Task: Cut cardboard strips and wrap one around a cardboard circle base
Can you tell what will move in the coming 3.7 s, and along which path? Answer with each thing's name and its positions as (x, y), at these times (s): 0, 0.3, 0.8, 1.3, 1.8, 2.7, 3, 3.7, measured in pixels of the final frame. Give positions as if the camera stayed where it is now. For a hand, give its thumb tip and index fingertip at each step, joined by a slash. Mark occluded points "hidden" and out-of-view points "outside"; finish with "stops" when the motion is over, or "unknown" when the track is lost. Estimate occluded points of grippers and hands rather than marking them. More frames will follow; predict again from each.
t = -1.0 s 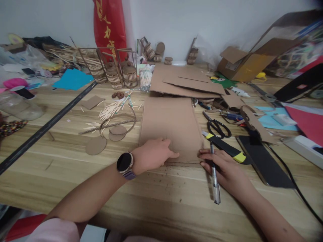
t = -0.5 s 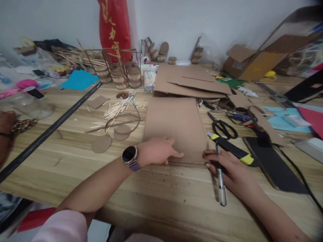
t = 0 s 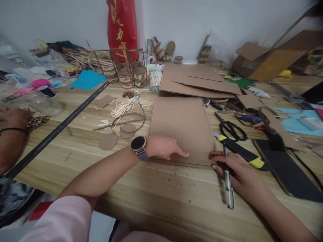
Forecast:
black and clear pen: (228, 177) (228, 177) (228, 177) (228, 177) (240, 190) (172, 176) (174, 175) (185, 175)
left hand: (169, 158)/(188, 156) (165, 159)/(188, 156) (165, 159)/(188, 156) (164, 154)/(188, 157) (163, 154)/(189, 156) (165, 151)/(189, 157) (165, 150)/(189, 158) (164, 153)/(187, 157)
right hand: (215, 166)/(211, 162) (214, 166)/(211, 162) (214, 167)/(211, 162) (214, 167)/(211, 162) (205, 170)/(194, 167) (154, 165)/(150, 164) (155, 164)/(151, 163) (164, 165)/(160, 165)

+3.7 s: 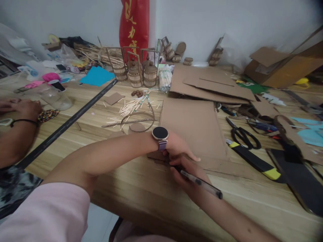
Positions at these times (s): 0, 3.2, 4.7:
black and clear pen: (197, 181) (302, 194) (260, 192)
left hand: (173, 156)/(196, 161) (188, 156)/(211, 165) (179, 152)/(193, 153)
right hand: (174, 168)/(170, 167) (242, 174)/(245, 182) (239, 174)/(240, 177)

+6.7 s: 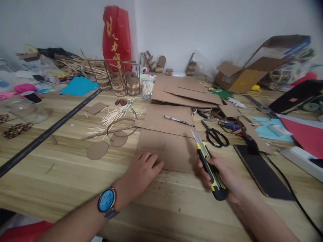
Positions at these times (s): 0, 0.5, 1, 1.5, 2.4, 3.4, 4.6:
yellow and black utility knife: (210, 169) (206, 173) (216, 177) (176, 164) (170, 163) (172, 162) (184, 163)
left hand: (153, 168)/(161, 164) (151, 166)/(161, 163) (150, 165)/(159, 163) (170, 152)/(171, 141) stops
right hand: (202, 157)/(199, 157) (202, 172)/(196, 166) (204, 159)/(202, 166) (178, 166)/(180, 166) (179, 166)/(177, 167) (183, 165)/(181, 170) (195, 169)/(192, 172)

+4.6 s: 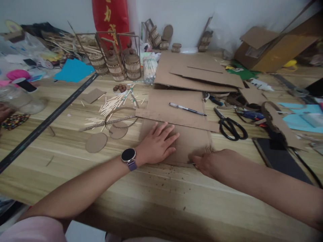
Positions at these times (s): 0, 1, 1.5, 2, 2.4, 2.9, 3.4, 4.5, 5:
yellow and black utility knife: (193, 163) (213, 167) (221, 166) (230, 165) (180, 161) (181, 161) (179, 161) (225, 169) (221, 166)
right hand: (204, 164)/(199, 167) (219, 167)/(218, 171) unknown

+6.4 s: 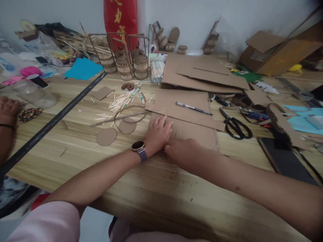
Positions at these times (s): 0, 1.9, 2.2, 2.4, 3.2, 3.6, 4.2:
rectangular cardboard sheet: (184, 138) (185, 141) (190, 145) (193, 145) stops
yellow and black utility knife: hidden (213, 160) (193, 161) (181, 161) (173, 161) (198, 162) (251, 164)
left hand: (170, 129)/(171, 123) (166, 129)/(170, 127) (171, 139)/(173, 132) (178, 140)/(177, 131) (182, 144)/(180, 129) (182, 146)/(181, 129) (182, 148)/(182, 130)
right hand: (176, 151)/(171, 155) (215, 162)/(211, 162) unknown

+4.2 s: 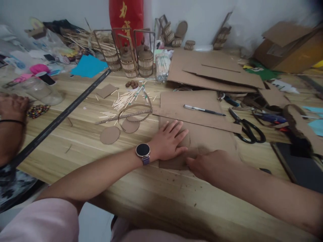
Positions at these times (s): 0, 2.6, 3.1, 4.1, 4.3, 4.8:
yellow and black utility knife: (262, 171) (252, 167) (175, 165) (226, 163) stops
right hand: (201, 164)/(194, 167) (198, 160)/(192, 163) (179, 165)/(184, 163) (180, 161)/(175, 164) (179, 162)/(172, 165) (179, 160)/(175, 162)

